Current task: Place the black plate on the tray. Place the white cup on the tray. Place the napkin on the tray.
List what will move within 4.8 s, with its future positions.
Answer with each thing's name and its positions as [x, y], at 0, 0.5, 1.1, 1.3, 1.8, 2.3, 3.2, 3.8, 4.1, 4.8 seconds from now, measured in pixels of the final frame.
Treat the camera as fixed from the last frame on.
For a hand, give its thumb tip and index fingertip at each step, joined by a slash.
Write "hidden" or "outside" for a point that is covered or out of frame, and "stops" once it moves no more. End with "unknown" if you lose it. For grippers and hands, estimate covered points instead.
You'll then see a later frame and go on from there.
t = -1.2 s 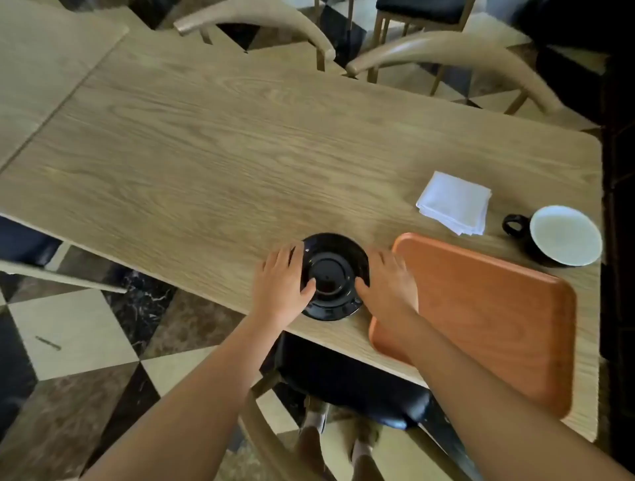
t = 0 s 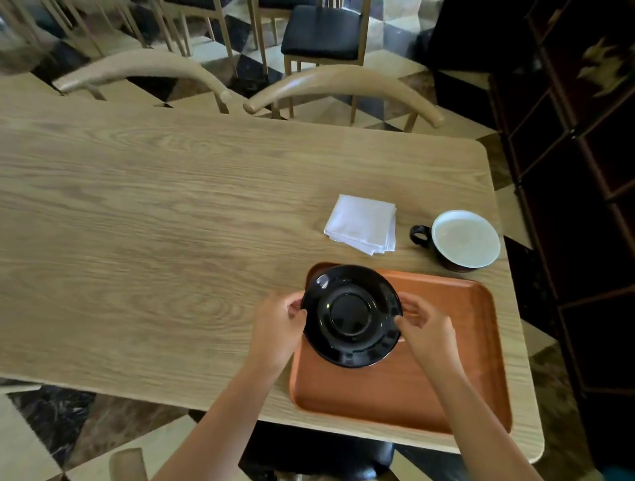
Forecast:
black and white cup: [464, 241] [464, 241] [464, 241] [464, 241] [469, 242] [470, 295] stops
left hand: [302, 310]/[311, 291] [300, 304]/[311, 288] [419, 268]/[428, 230] [440, 273]/[454, 236] [445, 272]/[442, 257] [453, 324]/[443, 310] [442, 307]/[444, 276] [353, 227]/[357, 203] [342, 219]/[342, 213] [338, 211]/[344, 203]
right hand: [396, 319]/[391, 297] [391, 308]/[382, 289] [479, 267]/[491, 236] [471, 277]/[476, 242] [476, 284]/[484, 269] [482, 338]/[490, 321] [491, 307]/[491, 291] [375, 235]/[383, 203] [375, 235]/[382, 208] [396, 223]/[394, 200]

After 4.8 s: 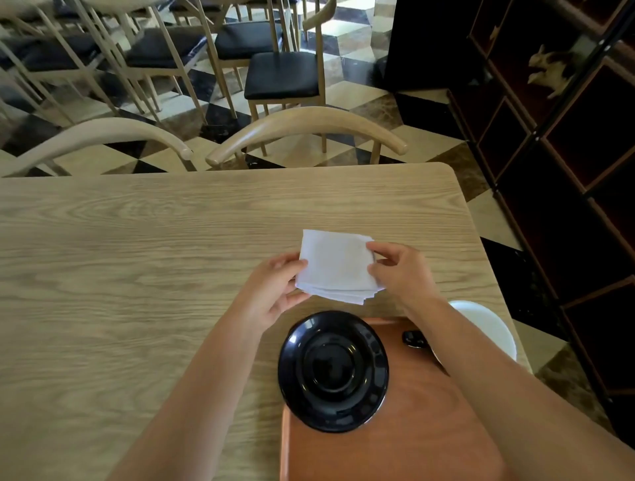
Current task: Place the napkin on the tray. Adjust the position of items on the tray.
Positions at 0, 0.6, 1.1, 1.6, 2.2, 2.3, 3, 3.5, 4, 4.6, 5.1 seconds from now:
black saucer plate: [333, 371] [333, 371] [333, 371] [333, 371] [333, 371] [333, 371] [335, 399] [336, 408] stops
black and white cup: [472, 339] [472, 339] [472, 339] [472, 339] [472, 339] [472, 339] [472, 339] [472, 339] [467, 343] [446, 350] [445, 356]
folded white napkin: [338, 266] [454, 414] [459, 449] [458, 445] [474, 463] stops
left hand: [307, 266]/[313, 255] [392, 420]/[415, 424] outside/[431, 449] outside/[440, 446] outside/[386, 419] [376, 478]/[352, 411] outside/[328, 451] outside/[346, 430] [442, 388]/[435, 354] [420, 389]/[413, 370] [455, 469]/[445, 416]
right hand: [372, 267]/[366, 242] [497, 416]/[501, 391] [503, 459]/[492, 423] outside/[470, 447] [444, 462]/[429, 419] [407, 449]/[398, 408] outside/[371, 440] [392, 472]/[384, 430] [482, 380]/[493, 335] [459, 395]/[470, 343] [489, 443]/[494, 381]

